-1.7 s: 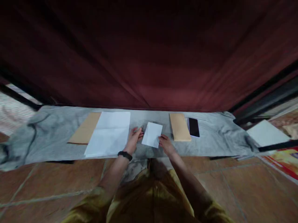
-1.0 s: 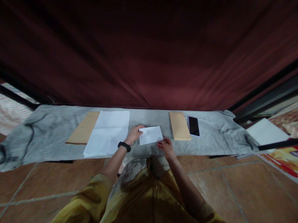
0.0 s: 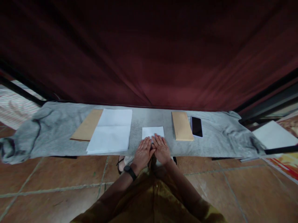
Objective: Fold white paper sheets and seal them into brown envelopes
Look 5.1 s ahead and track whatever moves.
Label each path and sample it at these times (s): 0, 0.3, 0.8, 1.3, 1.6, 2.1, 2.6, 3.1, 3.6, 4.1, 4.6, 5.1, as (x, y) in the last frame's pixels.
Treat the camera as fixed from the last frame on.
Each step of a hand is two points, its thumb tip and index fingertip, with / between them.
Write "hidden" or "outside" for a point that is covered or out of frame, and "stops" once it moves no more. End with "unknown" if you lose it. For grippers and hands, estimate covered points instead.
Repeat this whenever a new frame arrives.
left hand: (154, 150)/(152, 141) (152, 152)/(149, 142) (153, 145)/(153, 136) (154, 144)/(154, 136) (153, 138)/(154, 131) (153, 138)/(152, 131) (153, 143)/(152, 134) (152, 145)/(152, 136) (152, 152)/(150, 141) (155, 155)/(153, 143) stops
right hand: (154, 146)/(152, 138) (157, 147)/(158, 138) (160, 148)/(161, 139) (156, 136)/(155, 130) (157, 136)/(157, 129) (157, 136)/(157, 129) (157, 136)/(158, 129) (156, 144)/(156, 137) (156, 144)/(156, 136) (157, 150)/(154, 143) (164, 149)/(162, 142) (157, 141)/(156, 135)

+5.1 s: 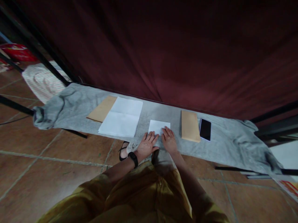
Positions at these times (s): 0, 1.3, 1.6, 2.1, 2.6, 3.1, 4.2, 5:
folded white paper: (159, 128) (160, 124) (161, 121) (162, 130) stops
left hand: (159, 148)/(159, 135) (162, 134)/(161, 128) (163, 124)/(163, 124) (155, 127)/(155, 127) (153, 127)/(152, 122) (153, 127)/(153, 122) (155, 145)/(158, 138) (156, 144)/(158, 136)
right hand: (163, 135)/(162, 129) (170, 128)/(168, 126) (159, 132)/(158, 131) (173, 133)/(172, 131) (171, 136)/(172, 133) (161, 135)/(161, 128) stops

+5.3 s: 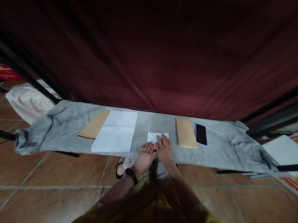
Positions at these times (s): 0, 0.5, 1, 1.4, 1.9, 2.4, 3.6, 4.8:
left hand: (154, 153)/(155, 145) (153, 145)/(154, 137) (155, 146)/(154, 137) (155, 146)/(155, 137) (155, 146)/(155, 138) (155, 147)/(155, 138) (152, 158)/(152, 148) (151, 158)/(151, 148)
right hand: (157, 144)/(158, 137) (158, 144)/(158, 137) (162, 145)/(163, 137) (168, 147)/(168, 139) (159, 155)/(158, 146) (164, 155)/(164, 147) (167, 152)/(166, 145) (170, 144)/(169, 138)

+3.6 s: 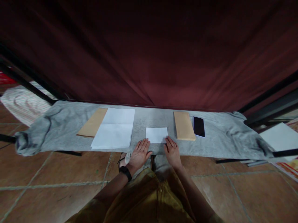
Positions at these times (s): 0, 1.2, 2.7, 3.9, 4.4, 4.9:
left hand: (151, 152)/(150, 143) (150, 152)/(150, 142) (150, 153)/(150, 142) (151, 154)/(150, 143) (151, 154)/(150, 143) (145, 138)/(143, 130)
right hand: (165, 146)/(165, 139) (168, 138)/(166, 132) (157, 134)/(157, 127) (161, 131)/(158, 130) (160, 132)/(160, 130) (160, 130)/(157, 129)

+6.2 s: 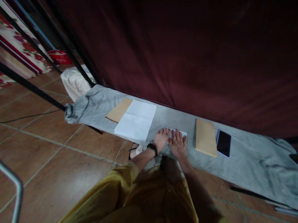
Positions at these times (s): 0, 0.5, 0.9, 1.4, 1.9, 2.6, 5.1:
left hand: (167, 135)/(170, 130) (166, 143)/(170, 138) (166, 143)/(169, 141) (166, 144)/(169, 141) (164, 144)/(167, 141) (151, 133)/(153, 130) unknown
right hand: (171, 139)/(173, 132) (172, 140)/(173, 132) (178, 142)/(179, 134) (177, 141)/(177, 133) (169, 142)/(169, 135) (167, 142)/(168, 134) unknown

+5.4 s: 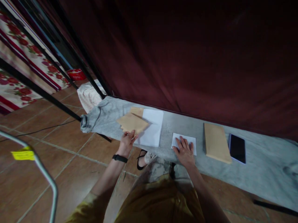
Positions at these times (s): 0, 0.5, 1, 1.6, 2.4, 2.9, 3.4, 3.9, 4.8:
brown envelope: (133, 124) (150, 133) (153, 134) (153, 133) (154, 133) (151, 133) (153, 134) (154, 137) (153, 138)
left hand: (136, 131)/(130, 134) (156, 141)/(151, 143) (162, 153)/(162, 155) (161, 140)/(164, 135) (161, 144)/(167, 134) (166, 131)/(167, 132) (166, 128)/(169, 129) (168, 133)/(171, 132) (164, 154)/(169, 135)

